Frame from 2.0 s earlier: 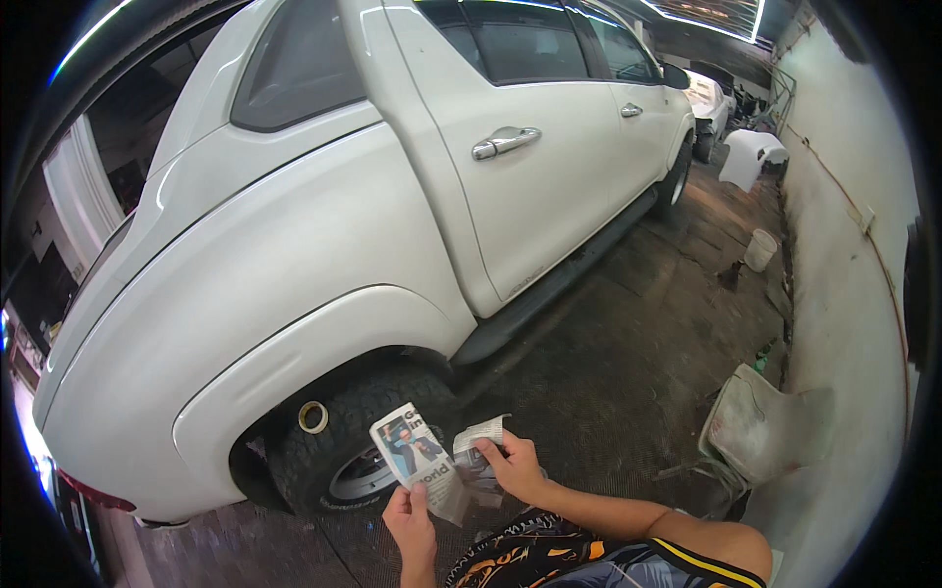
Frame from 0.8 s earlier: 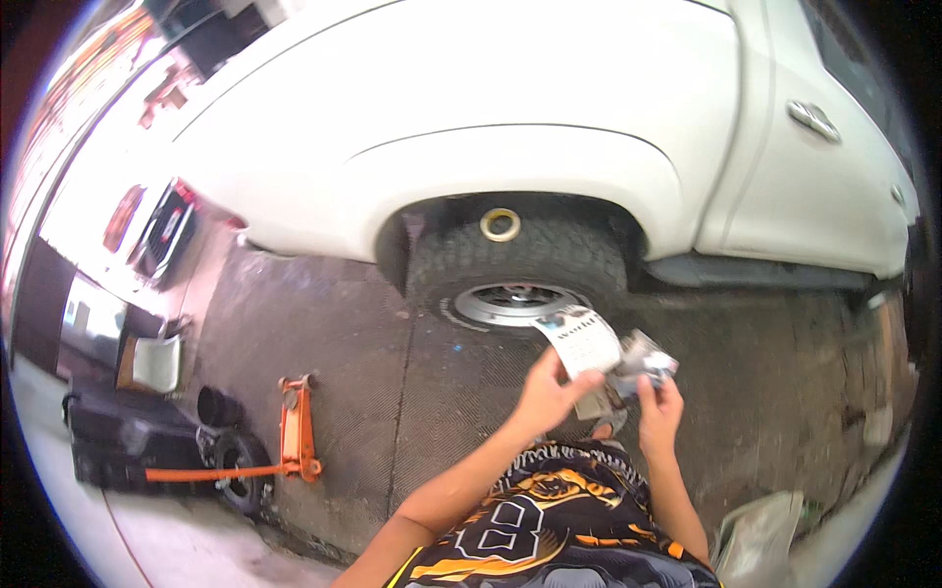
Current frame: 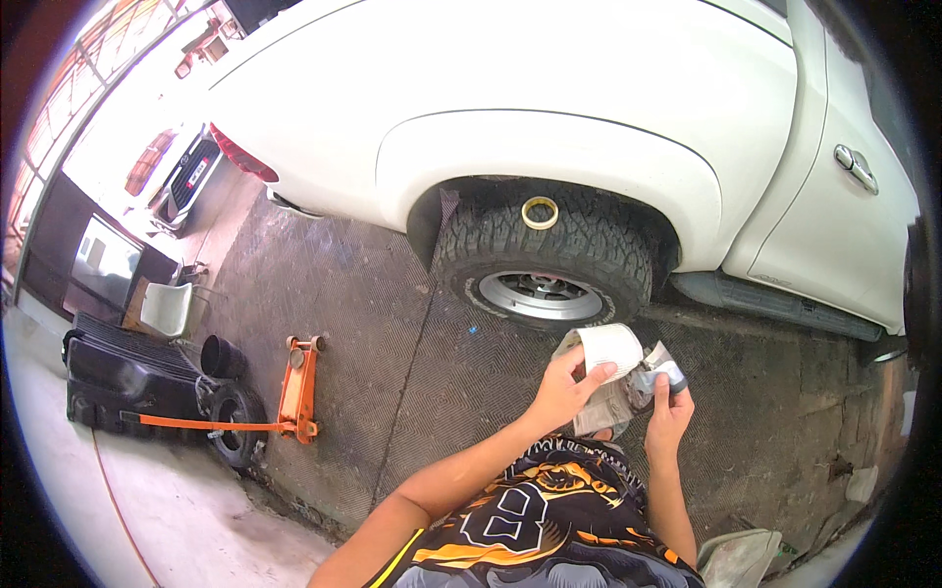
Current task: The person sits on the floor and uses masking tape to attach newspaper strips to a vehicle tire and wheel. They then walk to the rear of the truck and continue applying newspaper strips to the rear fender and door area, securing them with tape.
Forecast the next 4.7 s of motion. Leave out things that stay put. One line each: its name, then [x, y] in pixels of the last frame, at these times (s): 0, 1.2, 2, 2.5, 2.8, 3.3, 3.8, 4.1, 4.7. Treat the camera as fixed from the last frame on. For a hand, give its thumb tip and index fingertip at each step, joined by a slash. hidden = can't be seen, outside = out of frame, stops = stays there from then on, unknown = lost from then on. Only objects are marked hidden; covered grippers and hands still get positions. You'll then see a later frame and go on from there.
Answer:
newspaper strip: [601, 362] [571, 376] [524, 338] [606, 352] [681, 367] [769, 406] [766, 411] [767, 417] [731, 410]
newspaper strip: [655, 373] [622, 376] [558, 349] [643, 371] [695, 389] [781, 415] [786, 426] [786, 424] [754, 422]
left hand: [607, 360]/[610, 350] [561, 353]/[569, 351] [511, 315]/[519, 315] [603, 332]/[608, 333] [680, 358]/[681, 356] [774, 385]/[772, 388] [775, 376]/[770, 379] [771, 402]/[766, 398] [733, 419]/[729, 410]
right hand: [661, 376]/[656, 369] [651, 355]/[638, 359] [590, 490]/[574, 485] [637, 500]/[623, 513] [711, 465]/[688, 470] [785, 414]/[777, 402] [795, 416]/[786, 410] [798, 415]/[786, 411] [762, 416]/[750, 417]

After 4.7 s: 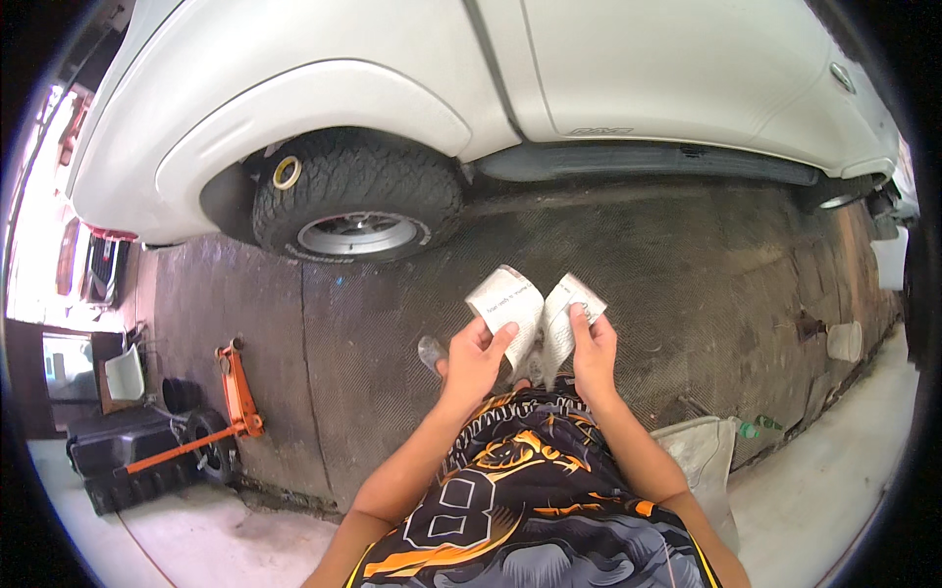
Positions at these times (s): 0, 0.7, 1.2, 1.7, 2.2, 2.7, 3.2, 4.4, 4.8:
newspaper strip: [508, 309] [389, 319] [340, 322] [312, 329] [313, 322] [325, 312] [296, 325] [276, 208] [334, 199]
newspaper strip: [568, 316] [446, 326] [379, 297] [346, 306] [342, 301] [355, 289] [377, 282] [224, 234] [346, 242]
left hand: [509, 321]/[510, 309] [379, 314]/[387, 313] [314, 308]/[324, 307] [292, 309]/[304, 309] [288, 310]/[302, 307] [301, 302]/[308, 303] [277, 326]/[264, 321] [269, 224]/[265, 219] [325, 208]/[321, 202]
right hand: [577, 307]/[565, 309] [443, 297]/[439, 300] [378, 277]/[379, 290] [338, 268]/[340, 284] [337, 262]/[339, 272] [350, 272]/[352, 283] [377, 269]/[394, 244] [231, 257]/[216, 238] [357, 144]/[358, 127]

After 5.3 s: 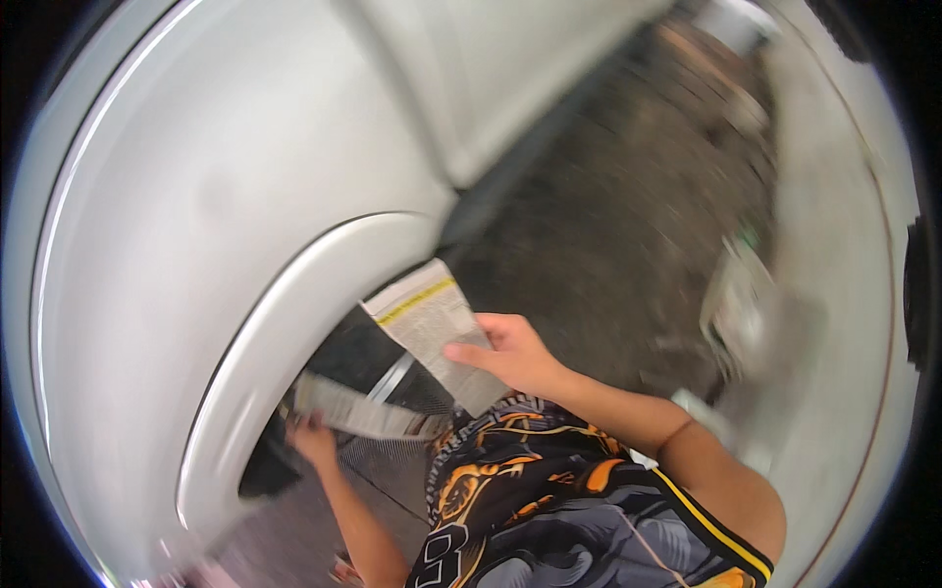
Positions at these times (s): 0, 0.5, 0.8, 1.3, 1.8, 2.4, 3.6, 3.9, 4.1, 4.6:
roll of masking tape: [289, 417] [311, 382] [355, 399] [469, 432] [623, 453] [652, 344] [274, 77] outside outside [300, 0]
newspaper strip: [368, 413] [355, 404] [364, 394] [468, 442] [557, 417] [618, 313] [361, 66] stops
newspaper strip: [434, 331] [624, 446] [652, 467] [661, 452] [655, 447] hidden hidden hidden hidden hidden
left hand: [319, 415]/[312, 413] [307, 377]/[296, 378] [341, 388]/[335, 385] [457, 440]/[452, 430] [547, 417]/[537, 409] [570, 316]/[562, 298] [302, 79]/[270, 52] [305, 78]/[276, 69] [316, 68]/[253, 76] [318, 78]/[247, 68]
right hand: [453, 350]/[446, 343] [665, 464]/[668, 456] [689, 498]/[684, 498] [681, 486]/[673, 487] [668, 453]/[663, 453] [624, 267]/[617, 253] outside [312, 39]/[274, 25] [320, 51]/[280, 31] [320, 59]/[297, 50]

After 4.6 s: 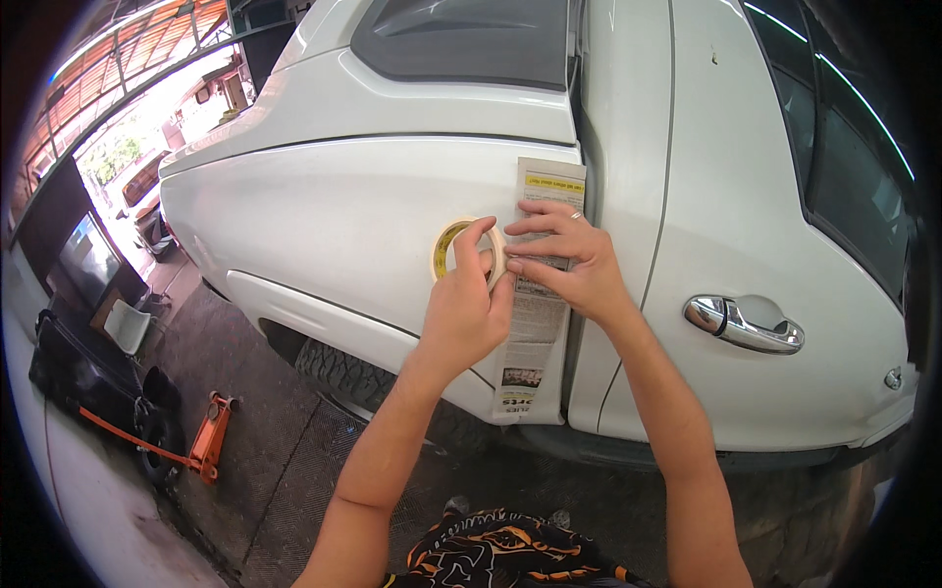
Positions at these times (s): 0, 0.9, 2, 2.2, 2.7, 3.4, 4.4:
roll of masking tape: [465, 253] [458, 229] [536, 341] [541, 328] [540, 318] stops
newspaper strip: [536, 298] [534, 305] [551, 286] [553, 276] [555, 268] stops
left hand: [507, 277]/[485, 224] [508, 257]/[492, 190] [531, 284]/[544, 298] [525, 265]/[543, 285] [521, 256]/[537, 272] stops
right hand: [520, 268]/[513, 249] [522, 244]/[521, 231] [521, 171]/[527, 171] [511, 157]/[522, 157] [511, 153]/[522, 151] [515, 155]/[524, 153] [520, 156]/[528, 153]

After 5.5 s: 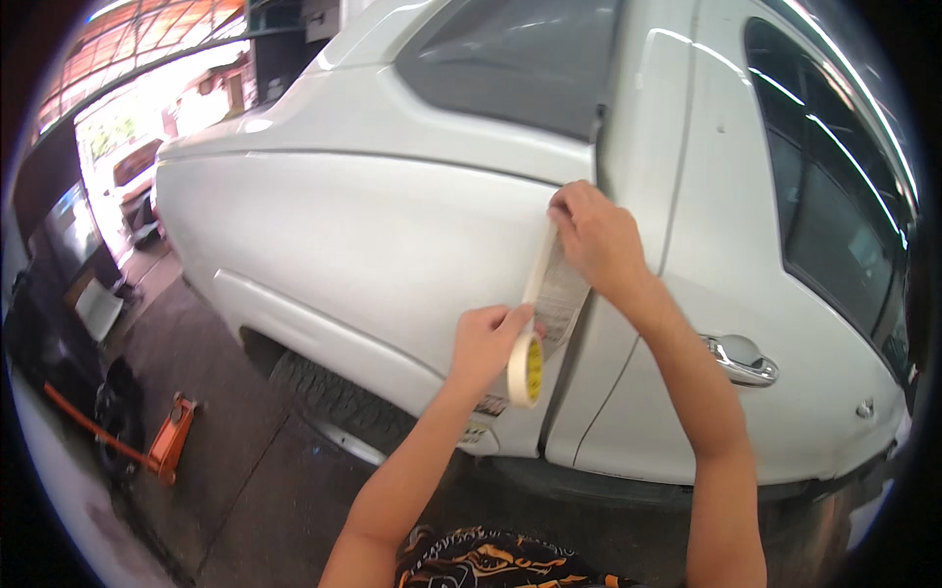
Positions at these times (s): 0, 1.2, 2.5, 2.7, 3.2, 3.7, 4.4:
roll of masking tape: [525, 367] [636, 187] [501, 440] [485, 442] stops
newspaper strip: [555, 309] [622, 248] [623, 265] [603, 264] [611, 270] [624, 284] [627, 280]
left hand: [530, 307]/[536, 330] [646, 137]/[644, 152] [504, 447]/[493, 414] [494, 446]/[482, 417] [494, 442]/[482, 413] [505, 454]/[490, 424] [499, 448]/[487, 419]
right hand: [561, 210]/[565, 206] [665, 68]/[664, 59] [683, 119]/[682, 102] [670, 251]/[684, 222] [526, 390]/[543, 374] [529, 418]/[536, 402] [526, 431]/[530, 418]

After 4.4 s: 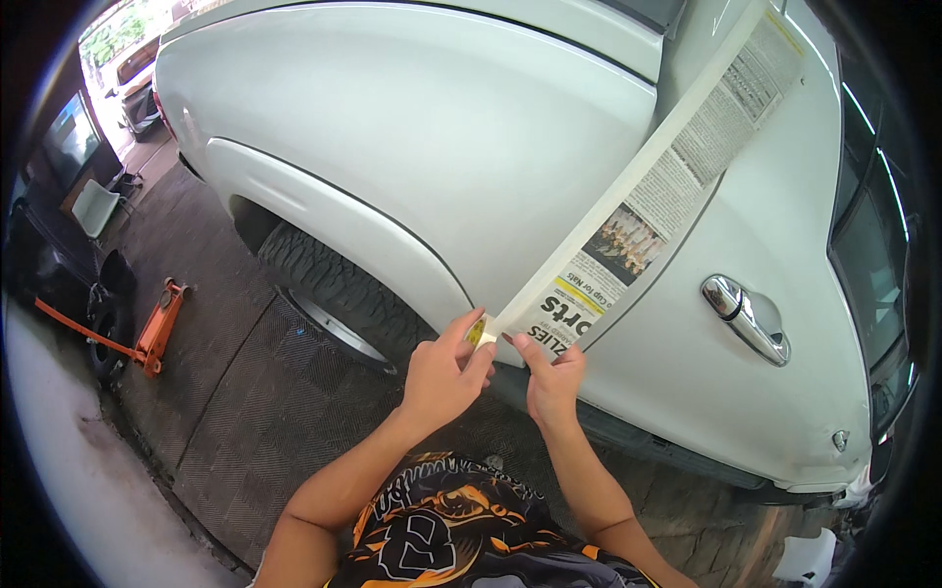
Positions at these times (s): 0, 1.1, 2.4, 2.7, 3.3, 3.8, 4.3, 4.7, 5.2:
roll of masking tape: [481, 335] [482, 339] [470, 377] [463, 380] [451, 368] [458, 355] [462, 350] [461, 352] [467, 343]
newspaper strip: [665, 194] [675, 185] [664, 180] [676, 171] [665, 185] [662, 191] stops
left hand: [489, 349]/[480, 314] [491, 345]/[496, 317] [479, 338]/[480, 345] [474, 340]/[474, 348] [464, 328]/[466, 335] [470, 318]/[475, 324] [471, 320]/[476, 327] [471, 320]/[477, 327] [472, 318]/[477, 319]
right hand: [522, 336]/[528, 322] [517, 338]/[520, 324] [540, 327]/[549, 303] [601, 270]/[608, 243] [521, 306]/[530, 287] [508, 321]/[516, 301] stops

